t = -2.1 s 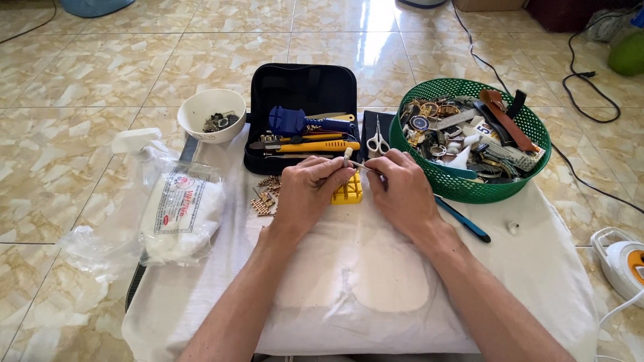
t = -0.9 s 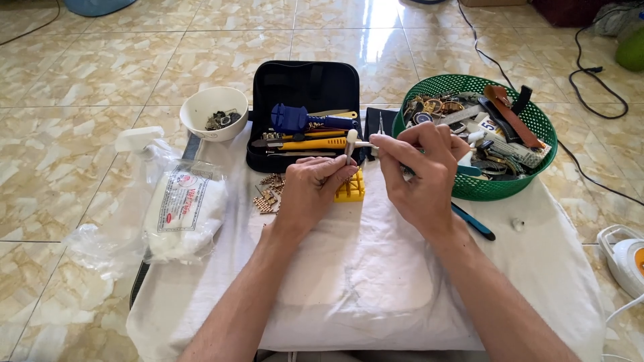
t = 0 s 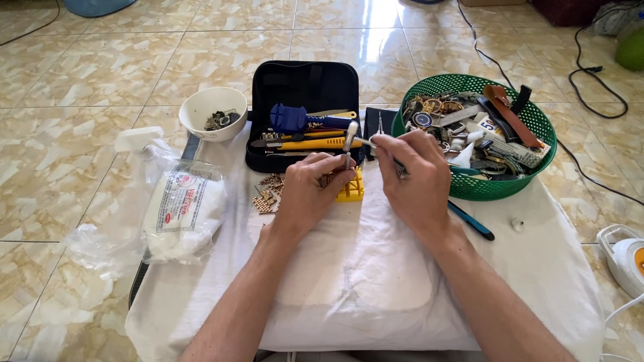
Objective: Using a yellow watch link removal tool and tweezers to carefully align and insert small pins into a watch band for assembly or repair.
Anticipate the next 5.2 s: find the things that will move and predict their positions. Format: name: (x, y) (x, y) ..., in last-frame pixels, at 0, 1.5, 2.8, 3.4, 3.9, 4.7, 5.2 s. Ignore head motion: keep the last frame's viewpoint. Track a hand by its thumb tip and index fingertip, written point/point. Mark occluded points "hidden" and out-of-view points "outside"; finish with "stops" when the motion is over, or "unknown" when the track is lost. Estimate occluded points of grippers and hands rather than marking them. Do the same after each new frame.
small watchmaker's hammer: (367, 143) (418, 192) stops
thin steel pin punch: (347, 161) (275, 128) (283, 128) (323, 129) (322, 130) (324, 131) (330, 146)
gold metal watch band section: (338, 175) (297, 149) (302, 180) (334, 177) (335, 178) stops
left hand: (355, 174)/(356, 159) (296, 133)/(287, 125) (301, 136)/(294, 129) (335, 133)/(329, 126) (338, 140)/(332, 134) (337, 142)/(334, 137) (338, 153)/(345, 146)
right hand: (379, 148)/(373, 140) (303, 187)/(304, 178) (307, 193)/(306, 162) (342, 178)/(341, 175) (344, 180)/(344, 174) stops

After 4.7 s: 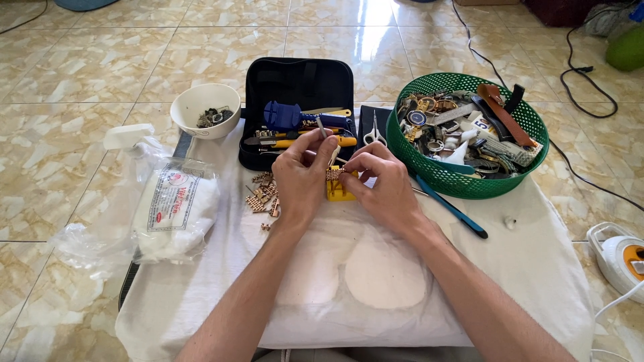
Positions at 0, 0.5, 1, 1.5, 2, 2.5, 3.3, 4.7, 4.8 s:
small watchmaker's hammer: (343, 161) (343, 161) (343, 161) (343, 161) (343, 161) (343, 161) (343, 161) (360, 145) (369, 134)
thin steel pin punch: (322, 129) (329, 143) (336, 151) (338, 152) (334, 146) (337, 146) (337, 147) (345, 153) (345, 153)
left hand: (336, 139)/(333, 134) (337, 150)/(344, 143) (343, 164)/(346, 152) (346, 167)/(350, 155) (345, 157)/(344, 144) (342, 151)/(347, 149) (342, 153)/(344, 146) (349, 163)/(354, 152) (349, 164)/(356, 153)
right hand: (342, 177)/(343, 172) (345, 176)/(344, 171) (348, 176)/(346, 173) (350, 177)/(350, 173) (348, 178)/(350, 175) (347, 176)/(349, 175) (348, 176)/(349, 175) (374, 157)/(364, 149) (379, 146)/(370, 134)

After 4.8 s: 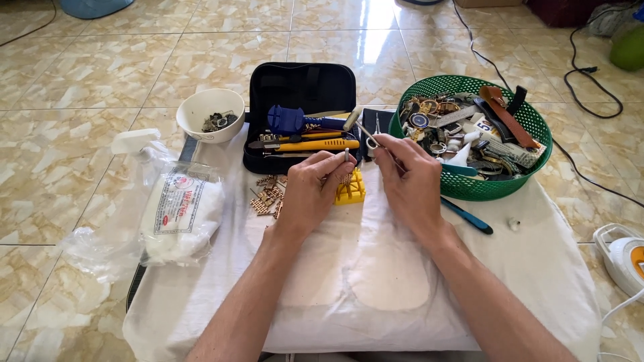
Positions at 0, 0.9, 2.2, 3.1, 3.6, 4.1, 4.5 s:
small watchmaker's hammer: (370, 137) (377, 132) (376, 140) (362, 163) (389, 180) stops
thin steel pin punch: (346, 156) (349, 157) (350, 160) (325, 148) (305, 138) (280, 132) (302, 137)
gold metal watch band section: (346, 179) (349, 180) (350, 182) (336, 172) (325, 164) (303, 157) (317, 164)
yellow watch band holder block: (349, 188) (349, 188) (349, 188) (349, 188) (341, 187) (336, 188) (336, 188)
left hand: (350, 166)/(357, 156) (353, 164)/(361, 159) (353, 168)/(361, 160) (339, 159)/(339, 148) (322, 145)/(320, 136) (303, 139)/(293, 130) (322, 146)/(314, 137)
right hand: (380, 149)/(371, 137) (391, 132)/(383, 123) (393, 138)/(385, 132) (373, 157)/(370, 153) (341, 171)/(340, 168) (306, 190)/(312, 188) (322, 163)/(323, 157)

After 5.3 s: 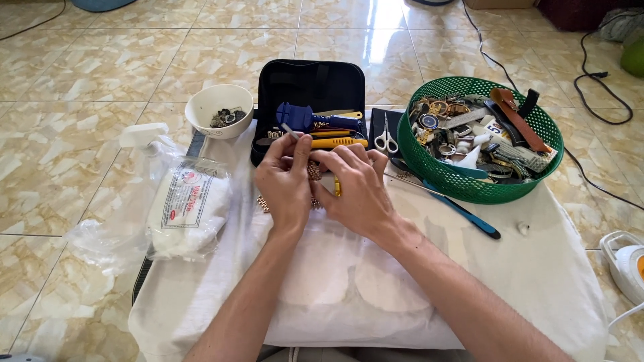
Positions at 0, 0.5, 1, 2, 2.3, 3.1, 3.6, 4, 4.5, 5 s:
small watchmaker's hammer: (393, 178) (393, 178) (393, 178) (393, 178) (393, 178) (393, 178) (393, 178) (393, 178) (393, 178) (376, 163)
thin steel pin punch: (291, 132) (322, 127) (326, 131) (327, 144) (334, 146) (342, 147) (342, 149) (341, 148) (343, 149) (350, 152)
gold metal watch band section: (313, 171) (334, 171) (333, 176) (333, 177) (335, 177) (342, 174) (341, 175) (340, 175) (343, 176) (349, 175)
yellow watch band holder block: (338, 186) (338, 186) (338, 186) (353, 187) (353, 187) (357, 183) stops
left hand: (312, 137)/(304, 136) (338, 134)/(330, 129) (340, 139)/(335, 136) (339, 150)/(340, 144) (345, 152)/(346, 152) (352, 155)/(351, 153) (351, 157)/(350, 153) (352, 157)/(350, 152) (354, 159)/(352, 153) (357, 162)/(362, 154)
right hand: (310, 185)/(310, 156) (345, 171)/(338, 162) (341, 180)/(339, 174) (340, 179)/(342, 175) (342, 179)/(344, 175) (348, 175)/(350, 173) (351, 174)/(353, 173) (351, 175)/(352, 172) (351, 175)/(352, 172) (384, 173)/(372, 162)

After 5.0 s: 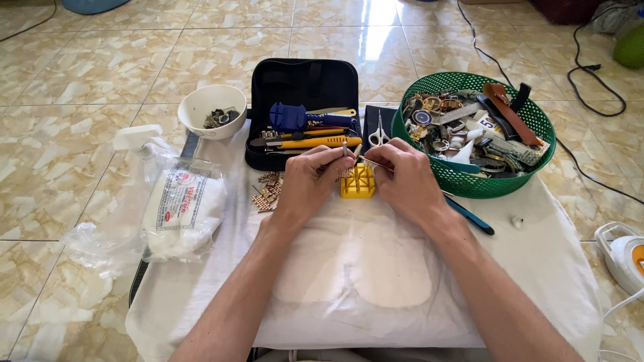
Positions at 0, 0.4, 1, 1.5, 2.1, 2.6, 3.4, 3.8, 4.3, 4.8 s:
small watchmaker's hammer: (370, 162) (370, 142) (368, 142) (369, 136) (366, 135) (366, 134) (372, 130) (363, 136) (369, 135) (360, 156)
thin steel pin punch: (344, 151) (344, 153) (344, 154) (345, 153) (348, 153) (348, 152) (349, 152) (348, 155) (345, 154) (315, 138)
gold metal watch band section: (344, 174) (344, 175) (343, 175) (344, 175) hidden hidden hidden hidden hidden (332, 166)
left hand: (351, 161)/(356, 153) (351, 163)/(355, 152) (350, 165)/(354, 156) (350, 164)/(355, 153) (354, 165)/(358, 153) (352, 163)/(355, 151) (353, 164)/(355, 151) (354, 165)/(356, 152) (353, 168)/(355, 155) (333, 149)/(331, 141)
right hand: (379, 171)/(367, 160) (378, 149)/(369, 137) (376, 147)/(368, 133) (381, 143)/(373, 135) (379, 136)/(369, 130) (380, 133)/(372, 129) (383, 132)/(375, 128) (379, 134)/(368, 131) (385, 138)/(379, 133) (369, 156)/(365, 152)

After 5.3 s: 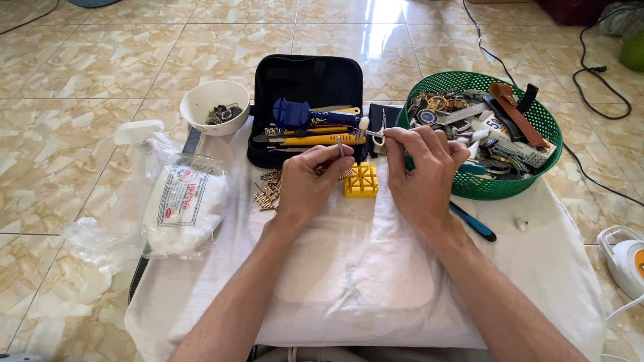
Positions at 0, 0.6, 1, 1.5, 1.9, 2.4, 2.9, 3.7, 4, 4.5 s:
small watchmaker's hammer: (375, 134) (373, 134) (374, 135) (370, 135) (368, 137) (368, 134) (374, 140) (418, 159) (404, 158) (420, 159)
thin steel pin punch: (341, 150) (352, 153) (350, 153) (350, 152) (348, 154) (350, 153) (338, 143) (299, 128) (265, 120) (324, 134)
gold metal watch band section: (345, 174) hidden hidden hidden hidden hidden (346, 169) (322, 153) (294, 141) (335, 162)
left hand: (354, 162)/(353, 151) (356, 167)/(361, 157) (357, 168)/(361, 157) (357, 168)/(360, 156) (357, 169)/(360, 156) (357, 169)/(359, 156) (352, 159)/(353, 150) (317, 132)/(317, 127) (283, 124)/(282, 118) (341, 145)/(340, 138)
right hand: (387, 138)/(383, 130) (384, 136)/(378, 129) (384, 134)/(379, 130) (384, 136)/(377, 130) (380, 138)/(373, 132) (382, 136)/(374, 130) (384, 142)/(378, 138) (339, 162)/(339, 160) (320, 179)/(321, 178) (341, 159)/(342, 152)

